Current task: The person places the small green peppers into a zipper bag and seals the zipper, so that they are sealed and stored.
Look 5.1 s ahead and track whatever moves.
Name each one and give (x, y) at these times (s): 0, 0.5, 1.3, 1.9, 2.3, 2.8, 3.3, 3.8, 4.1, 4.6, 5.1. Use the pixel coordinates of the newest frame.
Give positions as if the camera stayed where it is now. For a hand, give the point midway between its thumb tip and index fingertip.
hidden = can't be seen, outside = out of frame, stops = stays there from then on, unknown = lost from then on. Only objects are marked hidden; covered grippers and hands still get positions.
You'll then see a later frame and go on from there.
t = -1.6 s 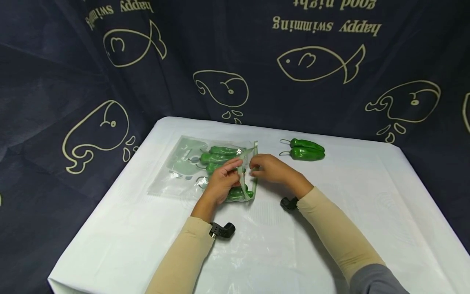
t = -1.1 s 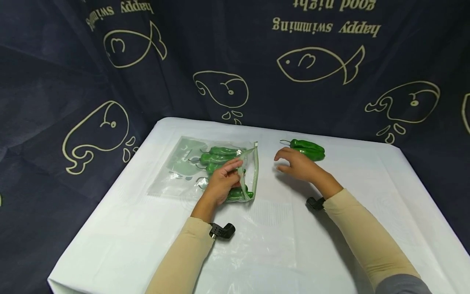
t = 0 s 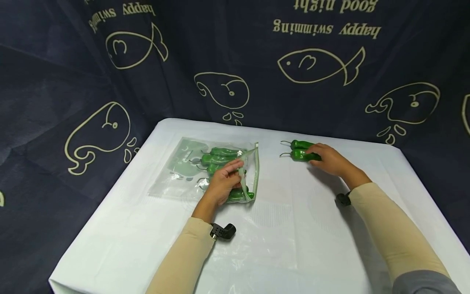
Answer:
small green pepper: (307, 155) (306, 156) (303, 157) (300, 158) (294, 160) (288, 162) (280, 168) (269, 176) (263, 177) (259, 179) (255, 180)
right hand: (309, 158) (309, 160) (306, 159) (304, 159) (298, 161) (292, 164) (283, 171) (272, 179) (266, 180) (260, 181) (257, 182)

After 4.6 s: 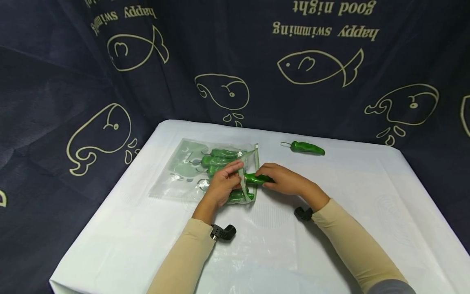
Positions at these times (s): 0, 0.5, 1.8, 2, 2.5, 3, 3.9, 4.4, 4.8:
small green pepper: (258, 180) (255, 180) (249, 179) (248, 179) (243, 178) (238, 179) (236, 180) (226, 182) (224, 181)
right hand: (260, 182) (257, 182) (253, 178) (252, 178) (251, 179) stops

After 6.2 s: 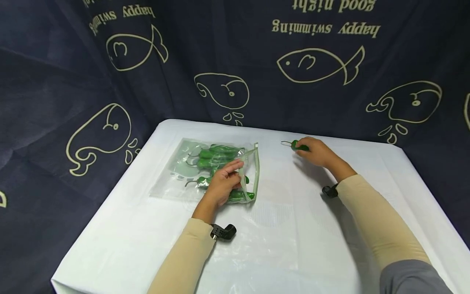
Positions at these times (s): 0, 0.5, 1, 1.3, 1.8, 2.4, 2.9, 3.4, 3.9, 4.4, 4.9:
small green pepper: (307, 146) (307, 146) (305, 147) (303, 148) (300, 150) (291, 153) (286, 159) (280, 168) (271, 178) (264, 182) (257, 184)
right hand: (298, 149) (308, 145) (306, 146) (306, 147) (301, 150) (293, 154) (288, 161) (282, 171) (272, 180) (265, 184) (258, 186)

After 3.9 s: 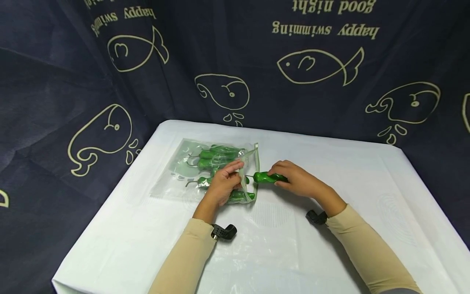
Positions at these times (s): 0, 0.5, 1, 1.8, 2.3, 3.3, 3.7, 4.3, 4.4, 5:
small green pepper: (271, 178) (264, 182) (258, 184) (255, 184) (253, 183) (247, 182) (244, 182) (238, 181) (238, 181) (231, 180)
right hand: (272, 181) (266, 184) (258, 186) (257, 184) (257, 184) (255, 183) (253, 184) (250, 185) stops

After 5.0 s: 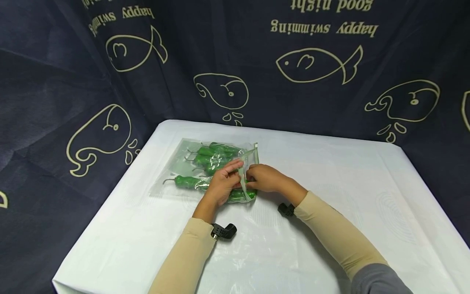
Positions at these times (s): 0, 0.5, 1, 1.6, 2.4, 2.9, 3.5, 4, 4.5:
left hand: (243, 171) (243, 171) (243, 171) (243, 171) (254, 182) (259, 191) (251, 147) (256, 140) (256, 145)
right hand: (248, 186) (249, 186) (247, 185) (250, 177) (259, 151) (259, 150) (260, 153) stops

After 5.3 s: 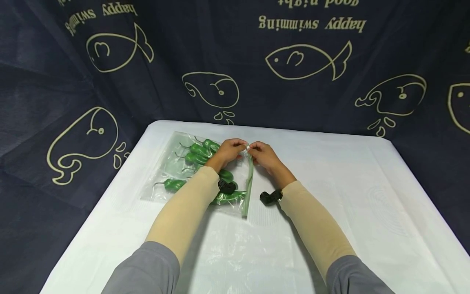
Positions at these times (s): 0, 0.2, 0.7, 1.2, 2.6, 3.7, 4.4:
right hand: (248, 149) (248, 150) (249, 153) (249, 157) (250, 167) (248, 176) (248, 181)

